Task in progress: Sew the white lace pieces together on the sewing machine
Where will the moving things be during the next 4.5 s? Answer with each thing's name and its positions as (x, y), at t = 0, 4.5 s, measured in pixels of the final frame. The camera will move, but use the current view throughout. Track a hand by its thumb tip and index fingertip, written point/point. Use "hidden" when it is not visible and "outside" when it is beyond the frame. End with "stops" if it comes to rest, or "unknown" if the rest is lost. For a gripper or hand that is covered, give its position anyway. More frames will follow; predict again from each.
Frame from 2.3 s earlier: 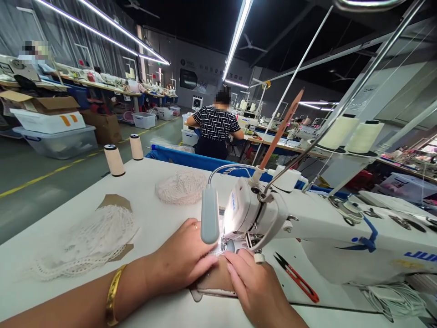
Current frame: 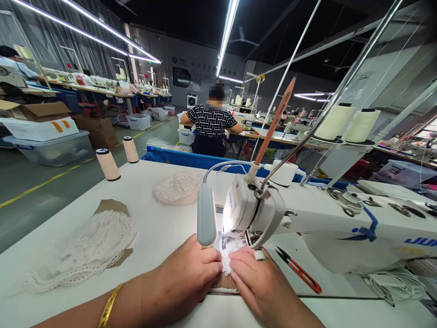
white lace piece: (227, 253) outside
left hand: (214, 274)/(222, 280) (181, 285)/(179, 305)
right hand: (237, 268)/(226, 268) outside/(206, 311)

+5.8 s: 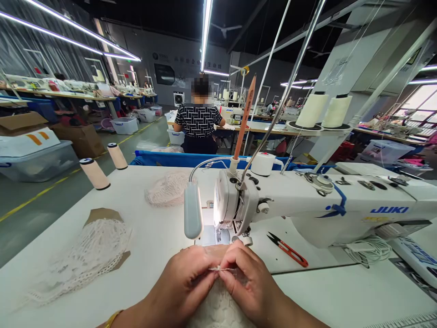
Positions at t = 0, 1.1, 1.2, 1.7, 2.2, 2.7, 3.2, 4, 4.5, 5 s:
white lace piece: (220, 301) (217, 308) (217, 308) (211, 326) (222, 290) (222, 280) (221, 278) (222, 277) (219, 267) (223, 245)
left hand: (214, 270)/(226, 272) (213, 269)/(222, 280) (212, 268)/(222, 280) (221, 307)/(218, 317) (212, 255)/(215, 264) (213, 254)/(219, 262) (213, 257)/(219, 256) (213, 257)/(217, 256) (208, 286)/(206, 285) (218, 252)/(214, 254)
right hand: (225, 270)/(224, 274) (228, 284)/(220, 280) (229, 285)/(222, 287) (227, 313)/(233, 321) (225, 247)/(224, 251) (231, 256)/(222, 262) (231, 247)/(216, 249) (233, 247)/(217, 241) (225, 294)/(225, 277) (233, 242)/(226, 242)

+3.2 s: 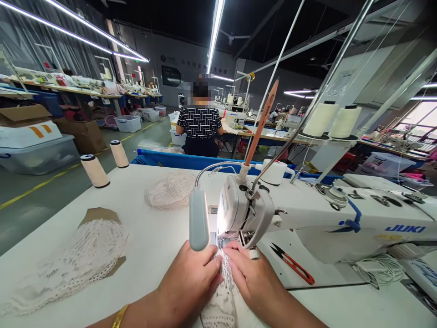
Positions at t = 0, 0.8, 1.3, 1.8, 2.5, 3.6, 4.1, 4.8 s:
white lace piece: (223, 292) (223, 290) (221, 279) (226, 255) (225, 254) (224, 268) (224, 262) (222, 249)
left hand: (214, 267)/(221, 266) (214, 266)/(218, 266) (209, 300)/(207, 299) (221, 263)/(216, 264) (212, 263)/(211, 273) (220, 285)/(221, 300) (217, 277)/(221, 292) (218, 256)/(219, 268)
right hand: (234, 258)/(218, 259) (236, 257)/(219, 250) (226, 310)/(226, 291) (238, 253)/(229, 252) (241, 252)/(228, 259) (225, 300)/(232, 301) (224, 299)/(235, 297) (235, 261)/(225, 263)

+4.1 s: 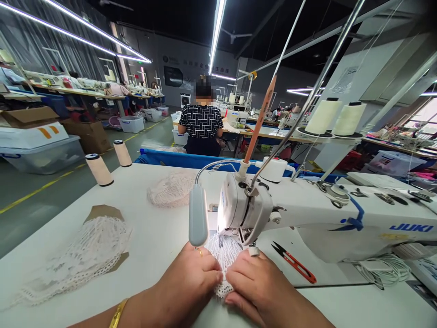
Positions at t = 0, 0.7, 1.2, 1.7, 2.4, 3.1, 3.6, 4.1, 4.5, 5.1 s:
white lace piece: (224, 260) (222, 247) (222, 251) (222, 245) (221, 241) (207, 266) (221, 282) (222, 274) (223, 257) (223, 249)
left hand: (216, 274)/(220, 289) (218, 254)/(220, 265) (215, 275)/(225, 288) (211, 266)/(221, 271) (214, 250)/(217, 256) (211, 252)/(209, 263) (214, 269)/(219, 278) (215, 260)/(220, 269) (213, 281)/(220, 293) (210, 275)/(213, 283)
right hand: (223, 295)/(235, 294) (235, 258)/(225, 260) (240, 281)/(225, 285) (241, 271)/(226, 272) (241, 261)/(223, 255) (235, 274)/(214, 268) (237, 272)/(224, 282) (240, 268)/(226, 274) (238, 276)/(224, 281) (238, 270)/(222, 270)

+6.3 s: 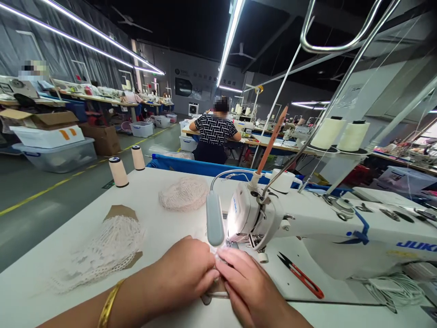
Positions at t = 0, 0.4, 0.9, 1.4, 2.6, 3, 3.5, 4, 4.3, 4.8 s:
white lace piece: (216, 257) (208, 280) (225, 298) (229, 299) (232, 302) outside (241, 305) (238, 294) (238, 289) (240, 286)
left hand: (210, 266)/(204, 270) (206, 254)/(207, 250) (221, 260)/(222, 270) (224, 263)/(238, 264) (226, 262)/(234, 271) (239, 309)/(231, 313) (227, 265)/(226, 281) (227, 263)/(228, 272) (226, 262)/(230, 267) (230, 259)/(233, 262)
right hand: (234, 279)/(217, 267) (213, 327)/(204, 322) (237, 274)/(232, 269) (238, 274)/(236, 284) (241, 272)/(236, 271) (251, 308)/(255, 315) (237, 261)/(237, 267) (241, 269)/(225, 267) (243, 264)/(229, 261) (243, 261)/(229, 258)

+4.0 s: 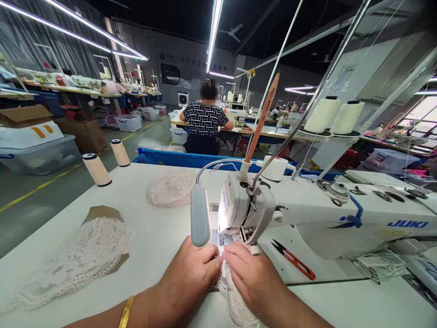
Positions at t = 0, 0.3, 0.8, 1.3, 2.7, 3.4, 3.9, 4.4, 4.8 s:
white lace piece: (231, 288) (231, 283) (232, 280) (231, 264) (226, 244) (223, 244) (218, 242) (215, 259) (221, 260)
left hand: (218, 259)/(220, 267) (218, 258)/(223, 261) (222, 255)/(225, 256) (214, 255)/(226, 260) (216, 267)/(222, 274) (222, 252)/(222, 261) (210, 236)/(216, 239) (212, 263)/(213, 276) (218, 270)/(214, 283)
right hand: (234, 262)/(217, 262) (236, 257)/(221, 255) (236, 254)/(222, 252) (228, 275)/(227, 270) (229, 275)/(226, 279) (231, 263)/(221, 262) (233, 261)/(222, 254) (233, 265)/(223, 271) (236, 264)/(224, 269)

